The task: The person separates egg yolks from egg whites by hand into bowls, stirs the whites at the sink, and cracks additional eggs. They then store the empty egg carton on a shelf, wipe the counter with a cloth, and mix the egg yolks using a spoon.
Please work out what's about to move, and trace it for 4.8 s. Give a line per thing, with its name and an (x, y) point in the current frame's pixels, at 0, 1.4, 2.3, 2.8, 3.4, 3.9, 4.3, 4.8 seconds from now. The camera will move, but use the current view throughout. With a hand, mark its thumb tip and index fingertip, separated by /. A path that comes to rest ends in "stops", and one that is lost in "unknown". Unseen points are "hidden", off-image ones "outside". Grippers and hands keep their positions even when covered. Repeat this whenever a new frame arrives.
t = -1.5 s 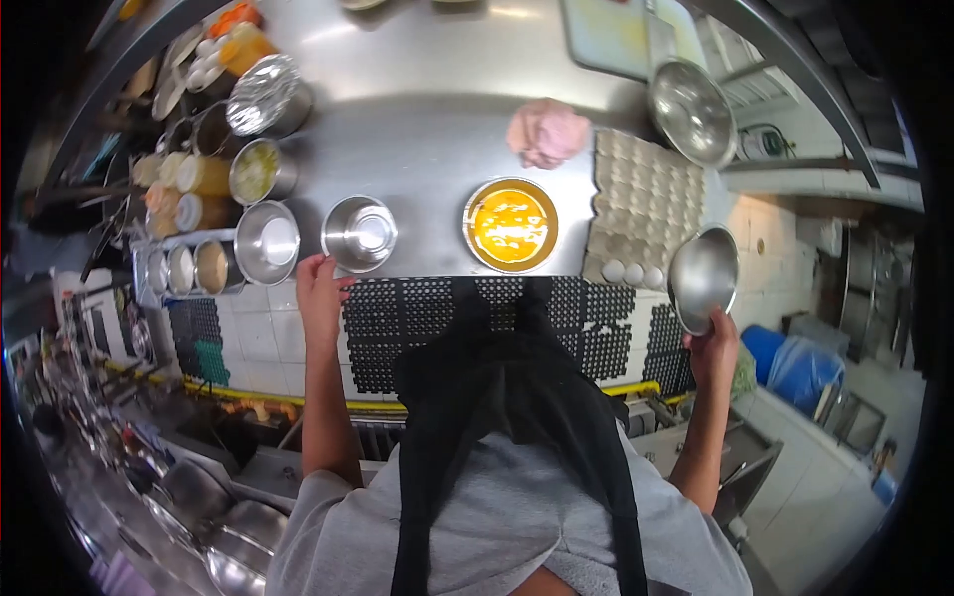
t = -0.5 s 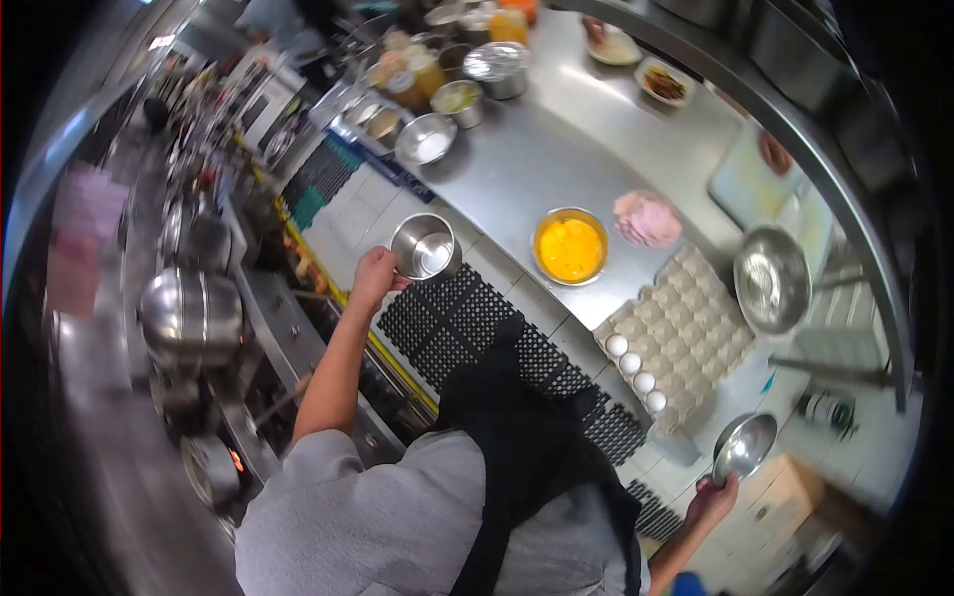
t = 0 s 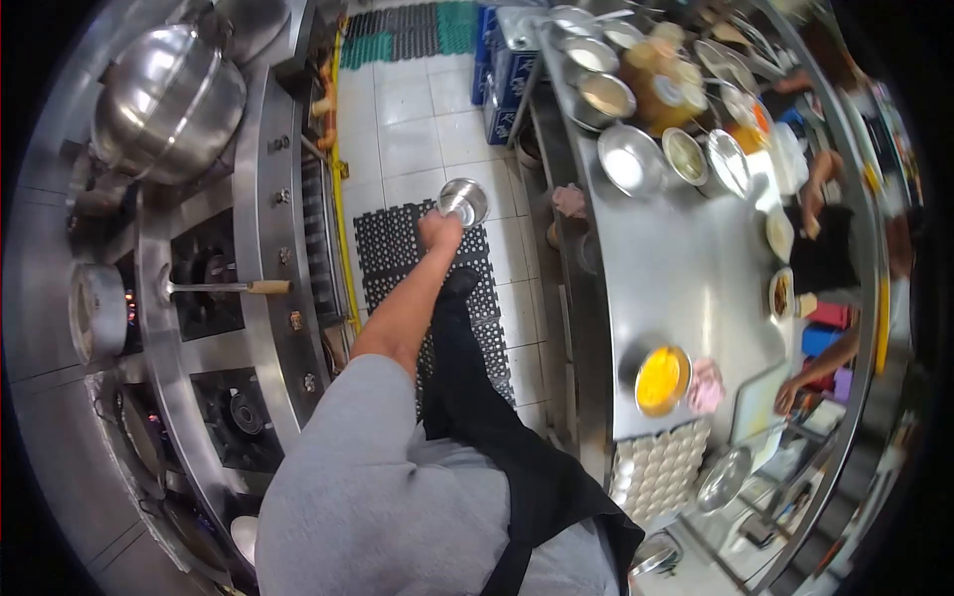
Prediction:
small steel pot: (462, 203) (528, 161) hidden hidden hidden hidden hidden hidden
small empty steel bowl: (653, 559) hidden outside (594, 588) (640, 543) stops
white egg: (623, 465) (623, 465) (623, 465) (623, 465) (632, 478) (636, 461) (622, 489) (638, 483)
white egg: (621, 481) (621, 481) (621, 481) (621, 481) (621, 481) (621, 481) (618, 497) (637, 492)
white egg: (612, 511) (612, 511) (612, 511) (612, 511) (612, 511) (612, 511) (631, 513) (638, 510)
left hand: (450, 213)/(444, 216) (524, 156)/(519, 151) (619, 468)/(619, 457) (621, 475)/(631, 450) (627, 492)/(645, 490) (647, 466)/(653, 466) (620, 500)/(637, 497) (644, 513)/(663, 496)
right hand: (645, 556)/(641, 555) (624, 513)/(615, 509) outside outside/(575, 590) (631, 564)/(621, 554) (619, 540)/(635, 533) (639, 538)/(647, 533) (619, 518)/(635, 512)

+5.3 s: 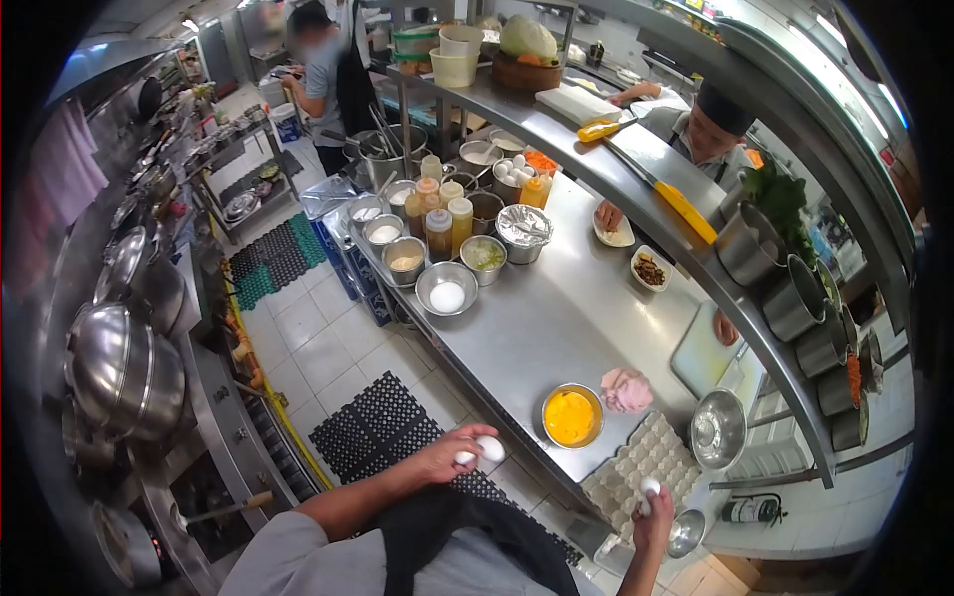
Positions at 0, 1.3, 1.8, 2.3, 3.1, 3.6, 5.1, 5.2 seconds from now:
white egg: (465, 457) (301, 321) (298, 316) (300, 319) (299, 312) (343, 229) (336, 262) (341, 252)
white egg: (489, 448) (312, 317) (310, 313) (311, 315) (310, 309) (359, 206) (511, 151) (506, 154)
white egg: (650, 487) hidden hidden (512, 169) stops
white egg: (645, 507) hidden hidden (511, 156) (525, 166) (515, 159) stops
left hand: (480, 451)/(493, 433) (307, 302)/(314, 306) (304, 298)/(311, 302) (305, 301)/(312, 304) (305, 295)/(312, 298) (349, 210)/(362, 216) (330, 235)/(354, 249) (331, 225)/(357, 238)
right hand: (648, 493)/(654, 483) (507, 154)/(519, 152) (505, 157)/(517, 155) (506, 150)/(510, 154) (521, 153)/(525, 156) (374, 188)/(366, 171) (523, 166)/(523, 152) (521, 161)/(522, 147)

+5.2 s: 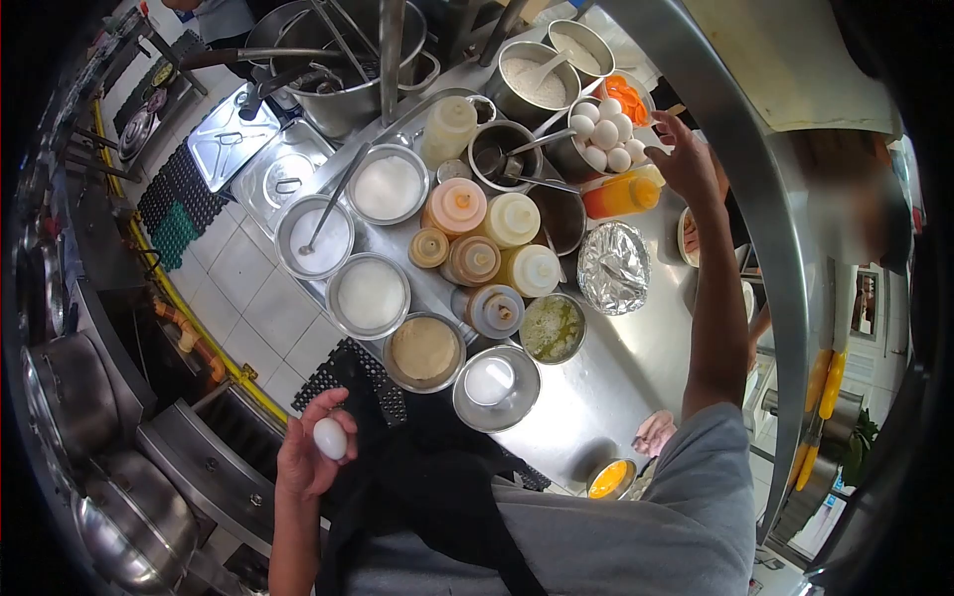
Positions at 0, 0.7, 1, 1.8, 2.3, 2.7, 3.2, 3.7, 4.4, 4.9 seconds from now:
cardboard egg tray: hidden hidden hidden hidden (653, 495) (653, 495) (653, 495) (653, 495) (647, 500) (639, 516)
white egg: (329, 438) (543, 302) (618, 154) (590, 143) hidden hidden hidden hidden hidden hidden
left hand: (287, 416)/(342, 393) (422, 311)/(491, 270) (352, 428)/(423, 377) (292, 447)/(335, 406) (295, 449)/(347, 416) (380, 468)/(426, 445) (525, 554)/(539, 533) (567, 555)/(565, 547) (590, 521)/(586, 518) (565, 533)/(572, 523)
right hand: (646, 156)/(652, 122) (545, 330)/(549, 266) (608, 160)/(621, 140) (591, 157)/(598, 131) (628, 423)/(632, 394) outside/(608, 591) outside outside (635, 536)/(625, 529) (609, 551)/(609, 547)

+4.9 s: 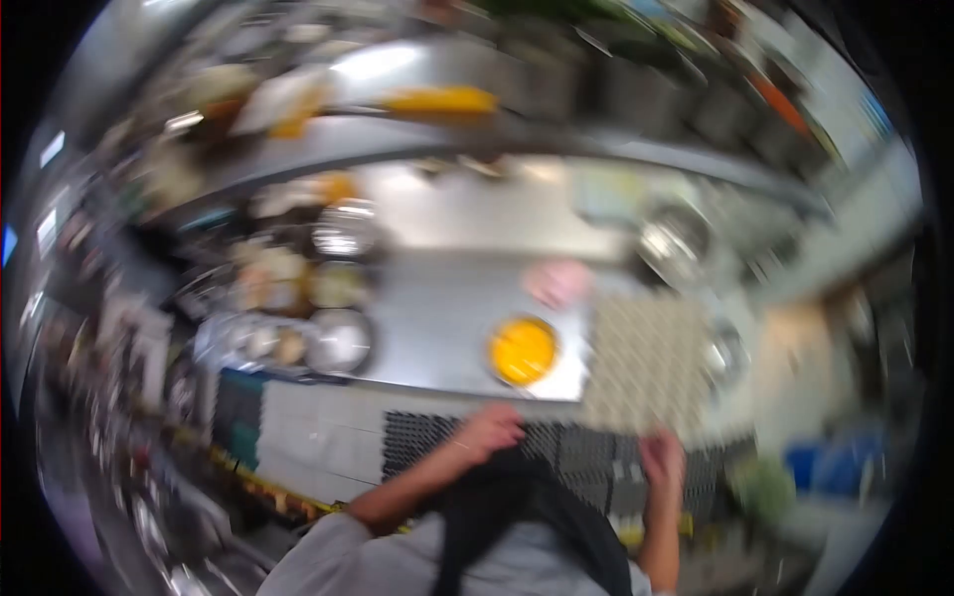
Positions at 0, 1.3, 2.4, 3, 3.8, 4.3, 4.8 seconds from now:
cardboard egg tray: (645, 362) (761, 404) (729, 446) (780, 419) (871, 320) (904, 374) hidden
left hand: (505, 429)/(514, 416) (670, 543)/(684, 481) (691, 475)/(698, 464) (795, 444)/(790, 430) (879, 330)/(874, 329) (907, 357)/(904, 362) unknown
right hand: (657, 429)/(652, 424) (754, 535)/(796, 498) (719, 558)/(729, 548) (766, 579)/(773, 572) (849, 482)/(849, 483) (855, 481)/(849, 490) (868, 489)/(862, 501)

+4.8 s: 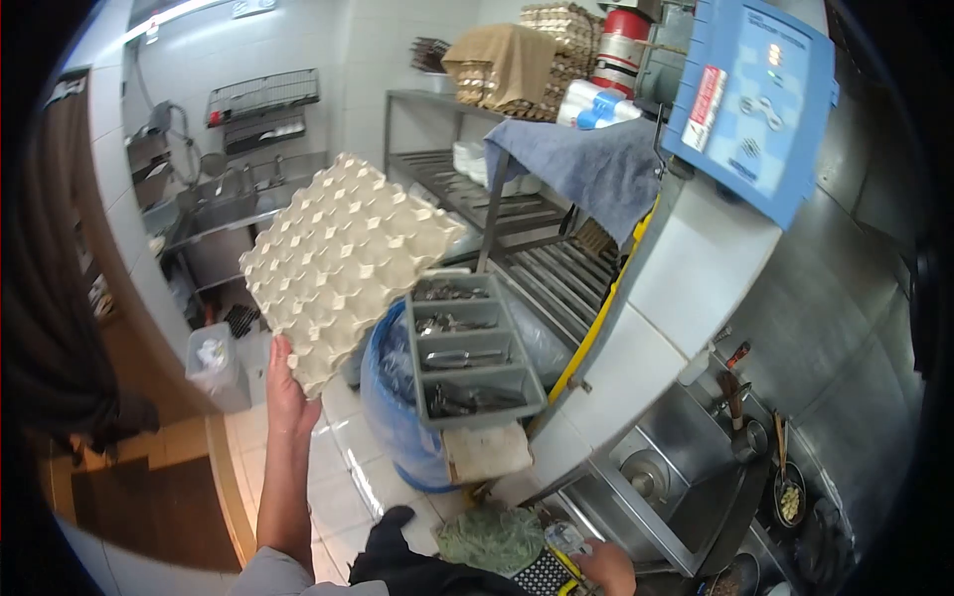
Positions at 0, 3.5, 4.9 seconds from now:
cardboard egg tray: (346, 265) (462, 61) hidden
left hand: (274, 334)/(294, 314) (488, 69)/(485, 60) outside
right hand: (578, 556)/(592, 539) (304, 429)/(310, 439) (287, 588)/(288, 588)

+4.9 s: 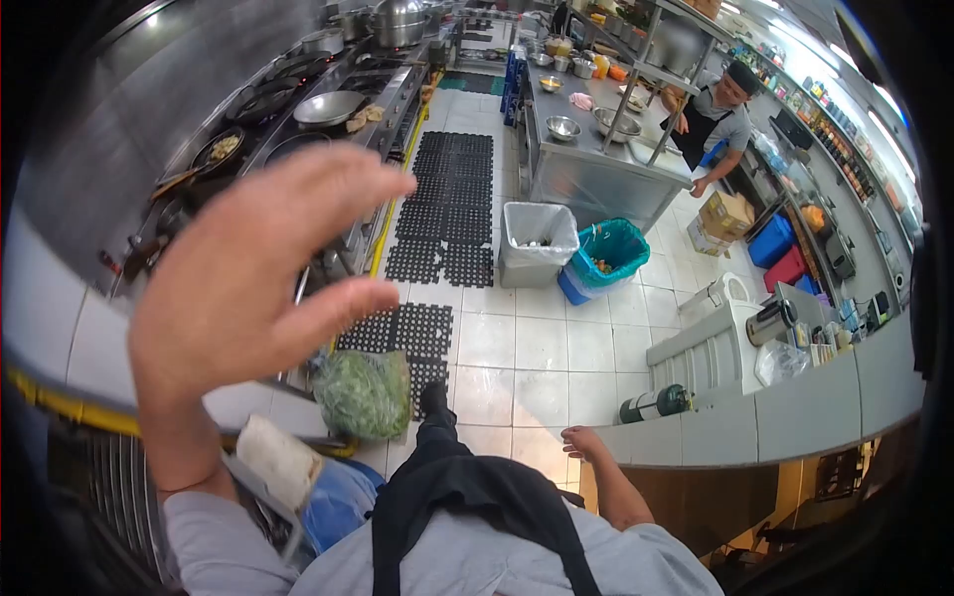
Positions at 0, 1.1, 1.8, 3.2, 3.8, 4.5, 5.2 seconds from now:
steel bowl of egg yolks: (550, 83) (550, 83) (550, 83) (536, 70) (509, 48) stops
pink cloth: (581, 101) (581, 101) (581, 101) (575, 96) (567, 95) (521, 65) (534, 72)
left hand: (365, 295)/(385, 196) (449, 123)/(453, 134) (447, 69)/(451, 73) (529, 62)/(534, 66) (503, 44)/(506, 48) (494, 39)/(498, 41) (495, 42)/(498, 45)
right hand: (563, 436)/(562, 436) (554, 231)/(553, 233) (499, 84)/(501, 88) (571, 81)/(579, 85) (561, 81)/(569, 84) (520, 59)/(524, 58) (530, 64)/(536, 64)

